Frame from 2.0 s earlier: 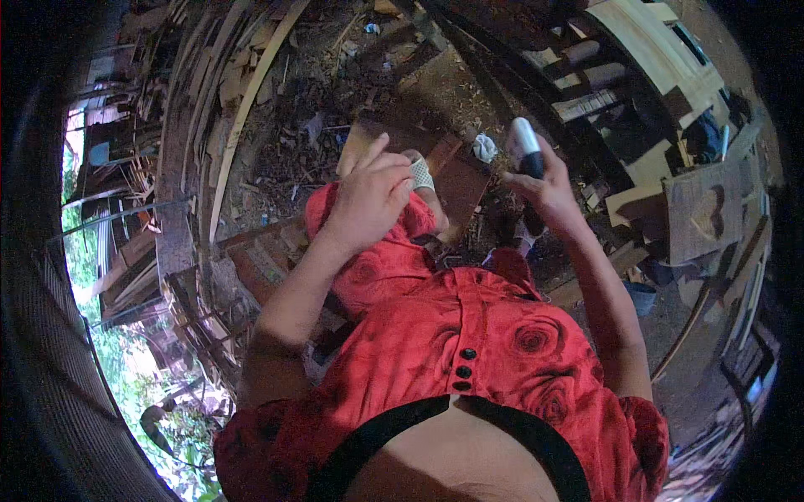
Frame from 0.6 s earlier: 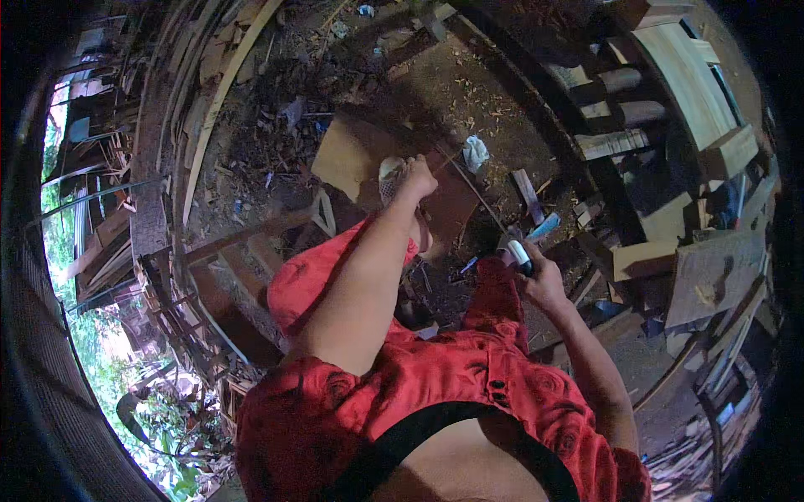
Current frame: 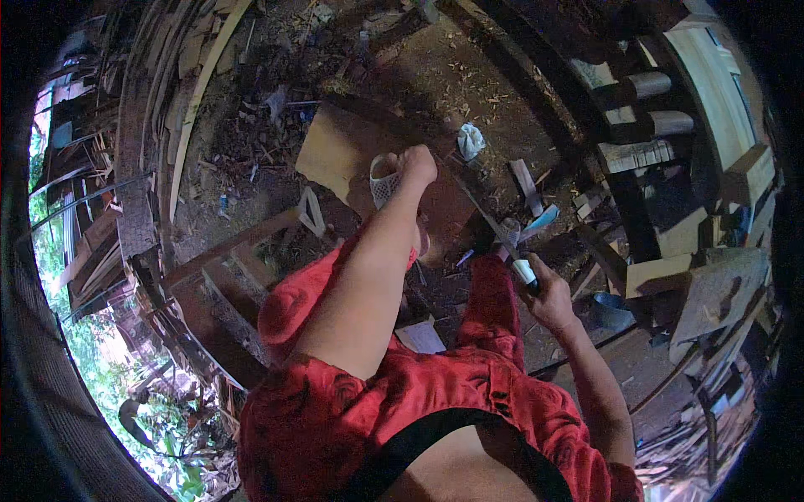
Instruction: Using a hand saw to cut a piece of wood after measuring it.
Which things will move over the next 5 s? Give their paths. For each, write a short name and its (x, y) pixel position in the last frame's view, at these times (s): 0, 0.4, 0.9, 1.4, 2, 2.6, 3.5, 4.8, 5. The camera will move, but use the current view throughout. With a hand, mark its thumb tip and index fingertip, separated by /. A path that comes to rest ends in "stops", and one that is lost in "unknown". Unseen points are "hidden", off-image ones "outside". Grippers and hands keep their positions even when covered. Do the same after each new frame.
hand saw with black and white handle: (495, 227) (497, 224) (495, 225) (478, 209) (477, 212) (509, 252) (500, 237) (511, 256) (493, 218)
right hand: (525, 285)/(532, 256) (527, 282)/(537, 252) (525, 287)/(534, 257) (500, 254)/(510, 227) (494, 260)/(504, 235) (529, 306)/(538, 281) (510, 276)/(521, 254) (522, 310)/(534, 284) (509, 262)/(515, 239)

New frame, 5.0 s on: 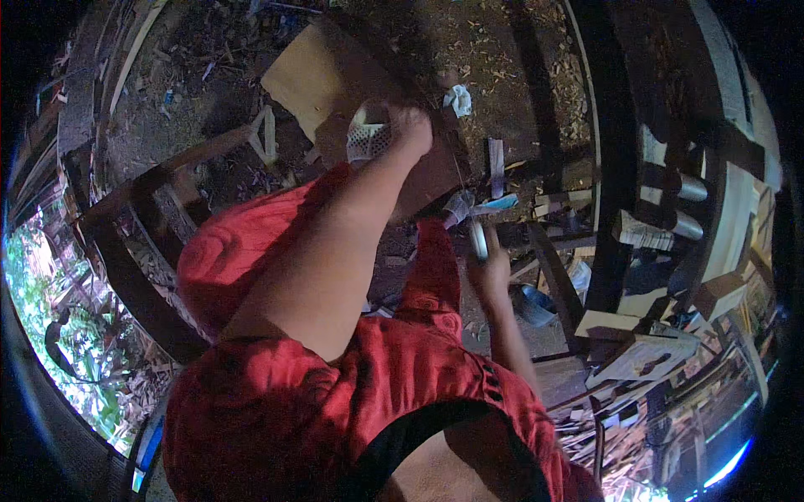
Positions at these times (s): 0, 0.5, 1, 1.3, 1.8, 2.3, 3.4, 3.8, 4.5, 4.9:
hand saw with black and white handle: (469, 203) (474, 258) (464, 188) (477, 250) (460, 176) stops
right hand: (471, 253)/(483, 232) (476, 312)/(491, 292) (468, 239)/(481, 222) (481, 302)/(493, 284) (459, 212)/(469, 186) (462, 210)/(471, 188) (461, 209)/(474, 187) stops

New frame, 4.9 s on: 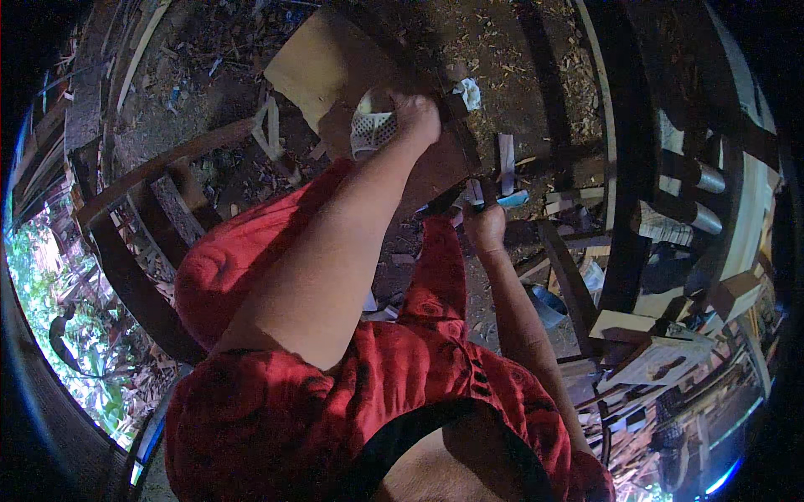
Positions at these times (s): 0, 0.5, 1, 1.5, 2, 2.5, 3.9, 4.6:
left hand: (425, 117)/(421, 111) (427, 115)/(423, 109) (427, 119)/(424, 112) (427, 120)/(424, 111) (417, 100)/(478, 39) (334, 278)/(470, 237) (170, 299)/(308, 273) (399, 79)/(386, 70)

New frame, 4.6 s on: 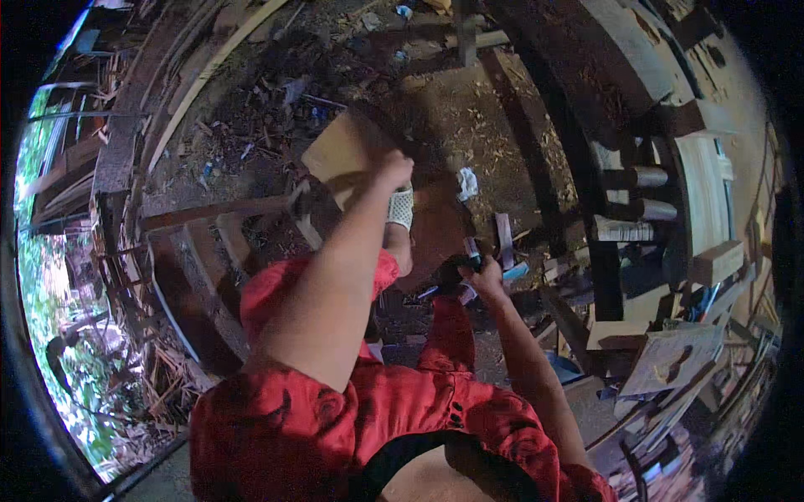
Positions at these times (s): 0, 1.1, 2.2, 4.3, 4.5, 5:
hand saw with black and white handle: (466, 233) (465, 248) (486, 298) (475, 242) (470, 240) (467, 235)
left hand: (407, 167)/(398, 160) (427, 177)/(420, 163) (431, 183)/(425, 179) (438, 184)/(436, 181) (436, 186)/(429, 174) (437, 186)/(434, 182)
right hand: (461, 270)/(474, 256) (470, 290)/(484, 267) (488, 330)/(503, 305) (484, 285)/(491, 281) (473, 293)/(482, 288) (470, 288)/(482, 284)

